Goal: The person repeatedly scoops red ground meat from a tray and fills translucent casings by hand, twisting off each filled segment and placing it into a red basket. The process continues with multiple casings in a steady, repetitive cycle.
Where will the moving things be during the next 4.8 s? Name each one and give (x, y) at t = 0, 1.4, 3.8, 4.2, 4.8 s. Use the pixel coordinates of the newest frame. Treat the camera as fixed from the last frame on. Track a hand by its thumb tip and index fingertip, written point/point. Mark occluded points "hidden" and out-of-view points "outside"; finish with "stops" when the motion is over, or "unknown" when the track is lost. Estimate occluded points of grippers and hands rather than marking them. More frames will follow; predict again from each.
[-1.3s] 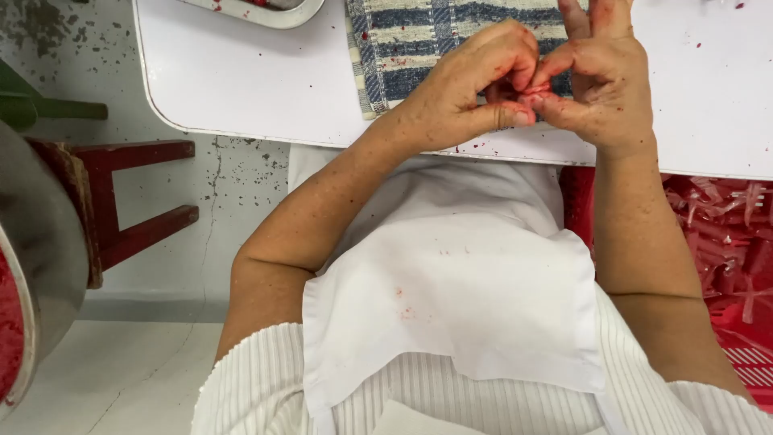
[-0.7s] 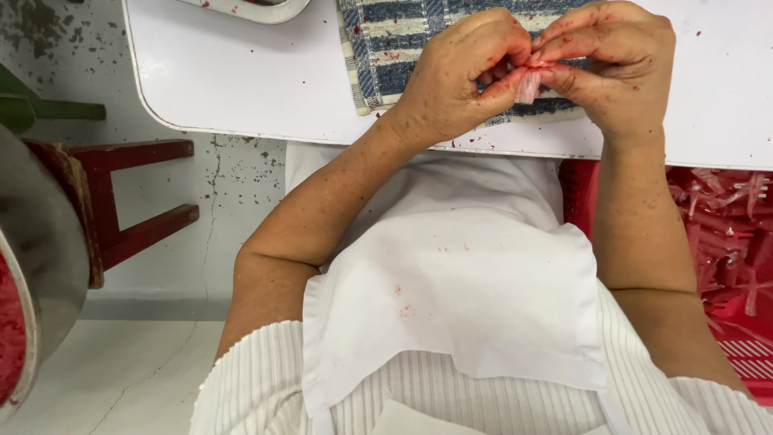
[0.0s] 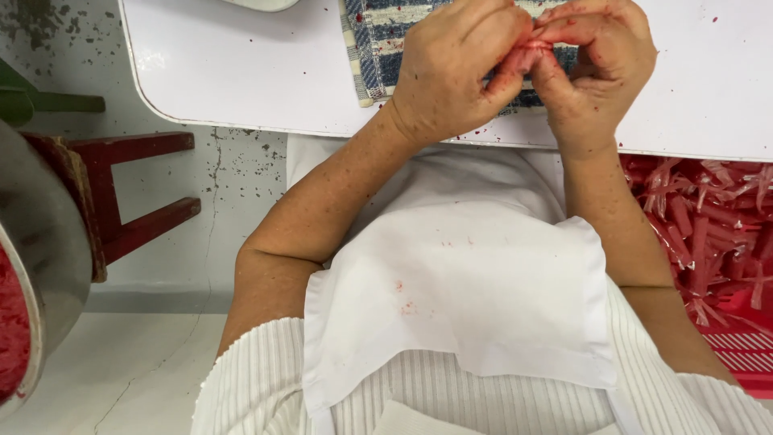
red meat-filled translucent casing: (522, 56) (519, 61) hidden (523, 25) (532, 34)
left hand: (529, 39)/(521, 40) (492, 59)/(509, 68) unknown
right hand: (534, 44)/(539, 37) (520, 55)/(534, 58) (547, 31)/(551, 42) (527, 39)/(536, 44) (526, 49)/(525, 26)

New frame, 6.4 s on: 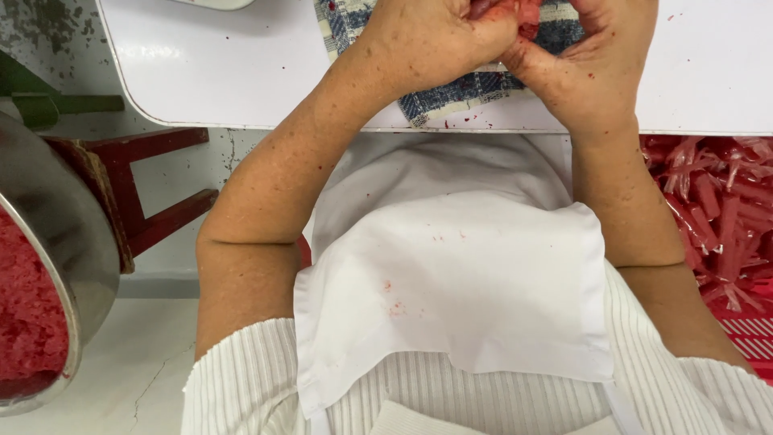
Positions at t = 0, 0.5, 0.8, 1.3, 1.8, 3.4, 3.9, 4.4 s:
red meat-filled translucent casing: (524, 14) (517, 7) (510, 11) (516, 23) (607, 103) hidden hidden hidden
red meat-filled translucent casing: hidden hidden hidden hidden hidden hidden outside (498, 65)
left hand: (499, 27)/(523, 29) (499, 14)/(458, 20) (493, 27)/(469, 32) (537, 16)/(541, 27) outside outside outside (518, 89)/(499, 83)

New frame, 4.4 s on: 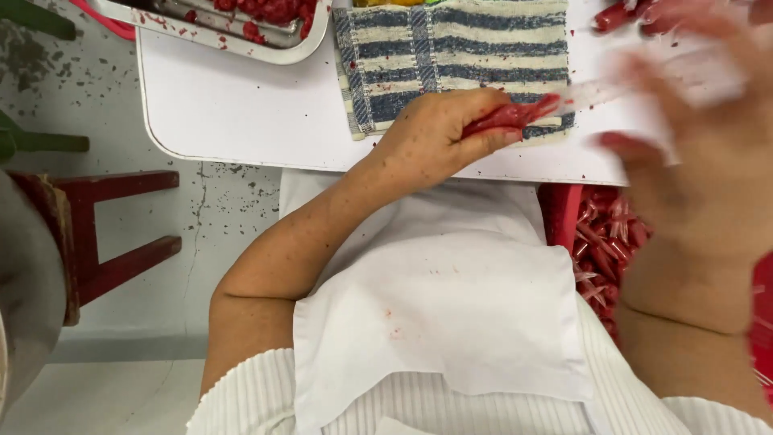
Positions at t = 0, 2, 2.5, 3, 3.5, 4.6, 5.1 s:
red meat-filled translucent casing: (501, 118) (325, 190) (453, 85) (523, 113) (450, 87) (470, 65) (488, 107)
left hand: (518, 135)/(500, 131) (334, 201)/(335, 213) (463, 109)/(464, 33) (558, 87)/(555, 95) (428, 142)/(439, 164) (497, 109)/(502, 123) (503, 144)/(494, 104)

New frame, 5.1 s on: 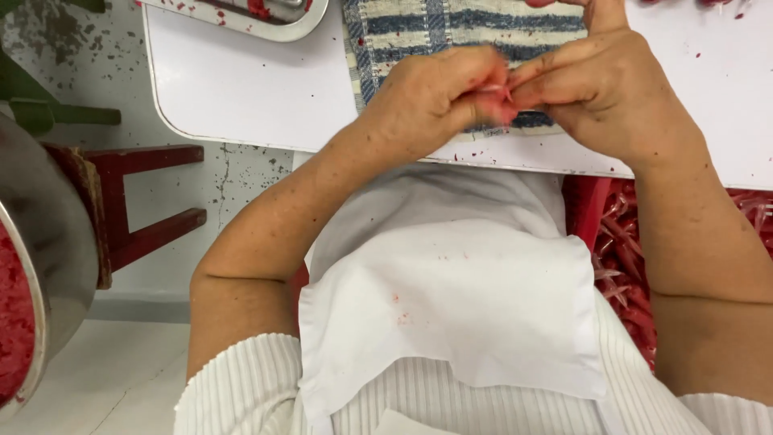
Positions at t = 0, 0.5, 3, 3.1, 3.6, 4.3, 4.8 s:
red meat-filled translucent casing: (498, 94) (511, 47) hidden hidden hidden hidden hidden
red meat-filled translucent casing: hidden hidden (508, 100) (491, 118) (438, 148) (357, 223) (309, 147)
left hand: (511, 136)/(502, 93) (522, 110)/(513, 67) (514, 115)/(496, 109) (511, 129)/(485, 132) (457, 163)/(427, 162) (312, 260)/(301, 247) (320, 135)/(328, 161)
right hand: (517, 88)/(505, 109) (519, 46)/(524, 35) (661, 116)/(646, 55) (528, 102)/(525, 65) (459, 112)/(488, 136) (561, 80)/(584, 87) (330, 92)/outside

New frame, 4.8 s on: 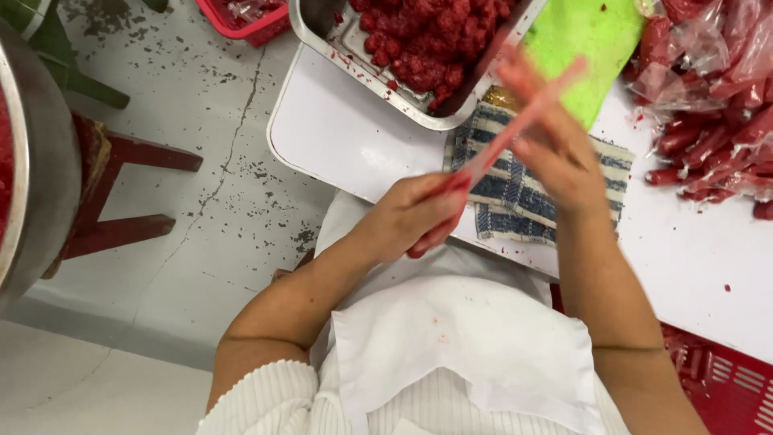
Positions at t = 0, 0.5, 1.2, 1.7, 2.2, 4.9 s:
red meat-filled translucent casing: (444, 208) (609, 166) (565, 214) (552, 291) (579, 189) hidden
left hand: (464, 203)/(452, 223) (617, 172)/(641, 163) (532, 169)/(534, 173) (557, 252)/(544, 252) (584, 225)/(569, 243) (566, 215)/(568, 210)
right hand: (505, 180)/(502, 76) (571, 178)/(566, 177) (566, 202)/(566, 218) (583, 292)/(575, 289) (598, 215)/(586, 217) unknown

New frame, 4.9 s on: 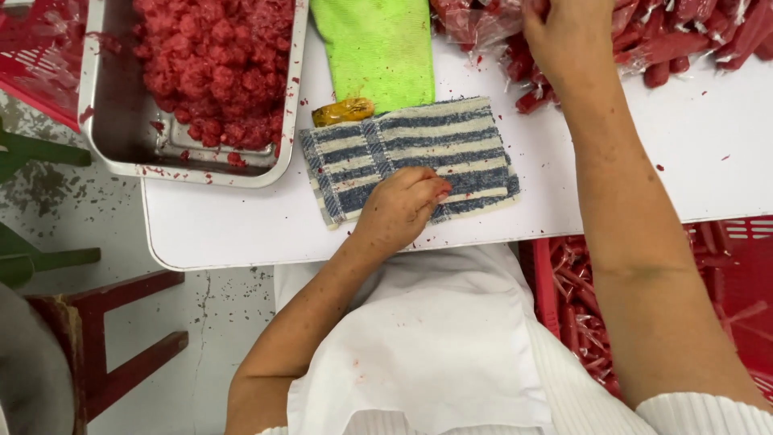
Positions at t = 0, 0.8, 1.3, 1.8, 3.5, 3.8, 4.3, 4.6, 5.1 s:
red meat-filled translucent casing: hidden (445, 159) (431, 220) (421, 209) (284, 268) (359, 223) (432, 210) (451, 191) (443, 205)
left hand: (441, 191)/(445, 184) (468, 221)/(483, 207) (436, 200)/(451, 145) (429, 219)/(406, 225) (299, 275)/(309, 286) (358, 241)/(347, 193) (432, 200)/(435, 201) (377, 184)/(369, 160) (440, 215)/(450, 204)

